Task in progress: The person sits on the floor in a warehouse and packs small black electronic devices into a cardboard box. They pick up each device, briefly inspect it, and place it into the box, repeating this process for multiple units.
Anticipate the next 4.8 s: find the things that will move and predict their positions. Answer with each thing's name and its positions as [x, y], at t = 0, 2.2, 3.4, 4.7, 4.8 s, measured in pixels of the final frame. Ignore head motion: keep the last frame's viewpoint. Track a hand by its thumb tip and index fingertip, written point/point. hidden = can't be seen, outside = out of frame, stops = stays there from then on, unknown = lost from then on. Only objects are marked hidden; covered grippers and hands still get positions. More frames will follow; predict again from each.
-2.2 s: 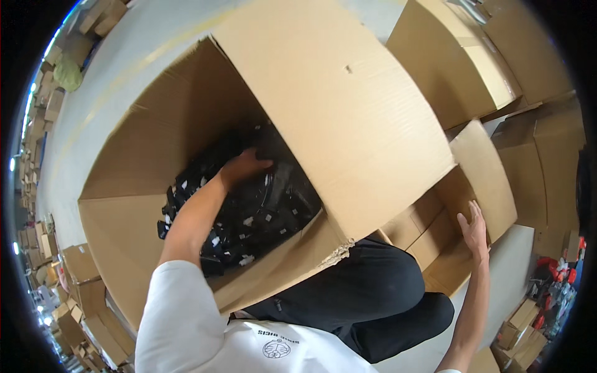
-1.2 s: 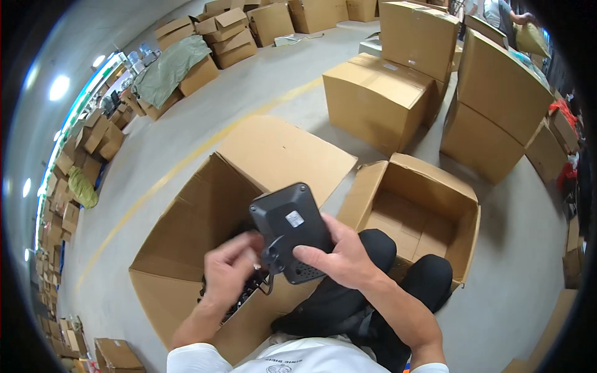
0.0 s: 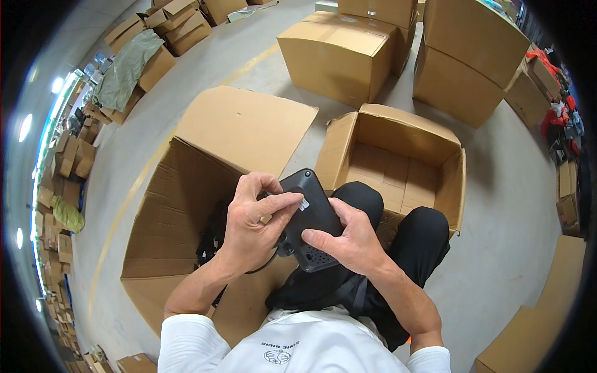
small white sticker: [302, 202] [312, 219] [357, 216] [363, 150] [358, 147]
black display device with cable: [311, 220] [316, 228] [353, 285] stops
left hand: [294, 208]/[300, 196] [301, 219]/[308, 209] [338, 219]/[352, 217] [357, 151]/[358, 146] [352, 147]/[353, 143]
right hand: [306, 235]/[310, 210] [319, 250]/[325, 230] [362, 228]/[357, 219] [454, 131]/[460, 134] [450, 133]/[458, 139]

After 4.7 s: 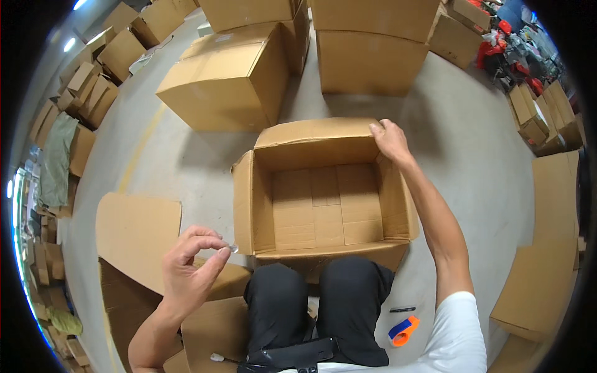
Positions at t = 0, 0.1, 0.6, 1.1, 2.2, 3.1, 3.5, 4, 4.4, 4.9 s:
small open cardboard box: [325, 199] [319, 200] [327, 206] [326, 206] [325, 208] [331, 201] [325, 211] [299, 206] stops
small white sticker: [232, 248] [228, 244] [250, 162] [319, 173] hidden hidden hidden hidden hidden hidden
black display device with cable: [298, 354] [298, 354] [298, 354] [298, 354] [298, 354] [298, 354] [298, 354] [298, 354] [337, 329] [304, 323]
left hand: [227, 253]/[224, 248] [221, 248]/[219, 244] [243, 162]/[243, 163] [319, 169]/[314, 170] [314, 170]/[308, 172] [310, 101]/[305, 89] [311, 160]/[307, 154] [166, 319]/[170, 323] [208, 306]/[205, 304] [206, 325]/[200, 316]
right hand: [371, 127]/[381, 125] [370, 125]/[382, 126] [389, 122]/[383, 136] [384, 165]/[390, 156] [383, 165]/[389, 157] [391, 168]/[398, 161] [397, 165]/[400, 156] [318, 357]/[299, 330] [339, 341]/[346, 305] [324, 331]/[302, 326]

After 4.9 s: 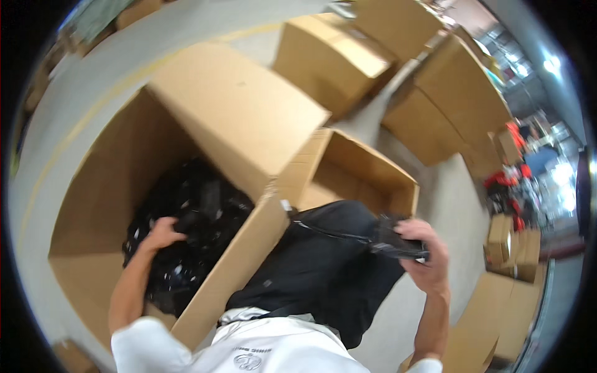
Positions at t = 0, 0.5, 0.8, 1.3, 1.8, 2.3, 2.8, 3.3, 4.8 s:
black display device with cable: [401, 241] [353, 233] [375, 224] [438, 193] [485, 142] [327, 181] [319, 178] hidden hidden
black display device with cable: [189, 224] [341, 283] [375, 266] [442, 230] [505, 146] [336, 177] [321, 173] stops
left hand: [183, 239]/[180, 225] [284, 279]/[306, 247] [349, 271]/[352, 241] [413, 172]/[412, 170] [487, 118]/[478, 124] [338, 153]/[337, 142] [357, 115]/[352, 105] [161, 214]/[160, 214] [237, 207]/[238, 199]
right hand: [403, 254]/[408, 239] [361, 261]/[355, 257] [394, 253]/[401, 218] [456, 225]/[460, 212] [510, 160]/[499, 143] [338, 178]/[332, 183] [322, 180]/[327, 189] [420, 213]/[419, 216] [415, 179]/[409, 154]

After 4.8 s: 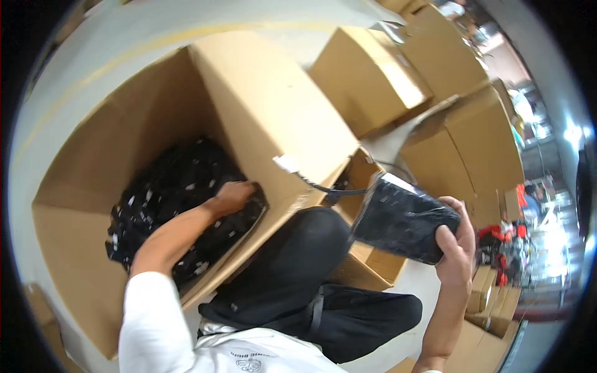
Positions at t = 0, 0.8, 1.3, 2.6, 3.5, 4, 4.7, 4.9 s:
black display device with cable: [406, 219] [397, 248] [493, 201] [336, 197] hidden hidden hidden hidden
black display device with cable: [250, 200] [365, 263] [451, 214] [345, 194] hidden hidden hidden hidden
black display device with cable: hidden hidden hidden hidden [228, 187] [205, 150] [458, 156] [463, 193]
black display device with cable: hidden hidden hidden hidden hidden hidden [233, 197] [221, 170]
left hand: [245, 200]/[248, 191] [330, 308]/[365, 307] [475, 237]/[490, 168] [418, 159]/[402, 154] [229, 185]/[217, 184] [187, 160]/[190, 152] [246, 213]/[231, 208] [207, 171]/[204, 169]
right hand: [446, 225]/[441, 198] [400, 208]/[385, 205] [493, 244]/[477, 218] [343, 205]/[338, 212] [436, 246]/[433, 248] [375, 196]/[372, 173] [463, 183]/[460, 150] [468, 225]/[482, 191]

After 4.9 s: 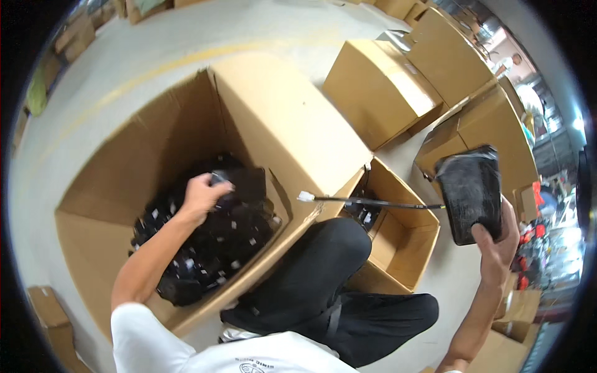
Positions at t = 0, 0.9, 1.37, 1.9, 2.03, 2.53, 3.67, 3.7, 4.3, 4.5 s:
black display device with cable: [471, 194] [476, 188] [459, 192] [464, 188] [477, 194] [388, 225] hidden hidden hidden hidden
black display device with cable: [243, 185] [472, 227] [458, 221] [462, 210] [490, 199] [395, 224] hidden hidden hidden hidden
black display device with cable: hidden hidden hidden hidden hidden hidden hidden hidden [225, 203] [269, 184]
left hand: [229, 185]/[226, 184] [474, 196]/[470, 142] [461, 180]/[453, 167] [469, 163]/[453, 148] [453, 204]/[446, 188] [411, 196]/[401, 193] [222, 229]/[220, 215] [229, 230]/[228, 213] [214, 214]/[210, 196] [255, 210]/[254, 181]
right hand: [477, 224]/[489, 190] [482, 208]/[463, 215] [469, 202]/[447, 216] [462, 216]/[452, 202] [489, 213]/[473, 198] [396, 227]/[388, 228] [431, 254]/[431, 255] [436, 254]/[436, 254] [396, 226]/[397, 207] [288, 212]/[305, 167]

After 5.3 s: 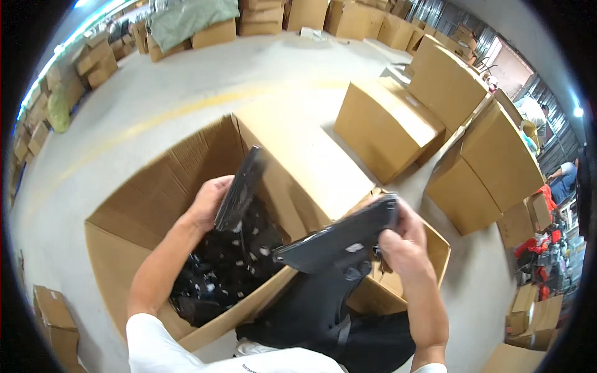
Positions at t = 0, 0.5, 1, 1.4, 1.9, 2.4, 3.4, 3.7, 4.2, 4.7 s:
black display device with cable: [338, 238] [385, 199] [430, 212] [475, 209] [422, 246] [400, 262] hidden hidden hidden hidden
black display device with cable: [240, 188] [380, 163] [433, 186] [485, 193] [419, 247] [398, 264] hidden hidden hidden hidden
black display device with cable: hidden hidden hidden hidden hidden hidden [265, 241] [266, 238] [273, 191] [446, 181]
left hand: [239, 187]/[247, 192] [310, 162]/[343, 180] [377, 172]/[388, 180] [460, 149]/[459, 162] [414, 245]/[410, 246] [407, 187]/[403, 184] [253, 257]/[251, 255] [275, 248]/[265, 227] [286, 216]/[261, 160] [274, 251]/[273, 246]
right hand: [379, 236]/[367, 202] [425, 216]/[426, 182] [460, 212]/[480, 202] [493, 224]/[495, 201] [432, 253]/[427, 252] [405, 263]/[401, 263] [450, 269]/[449, 270] [442, 267]/[442, 266] [342, 224]/[342, 203] [470, 206]/[458, 192]

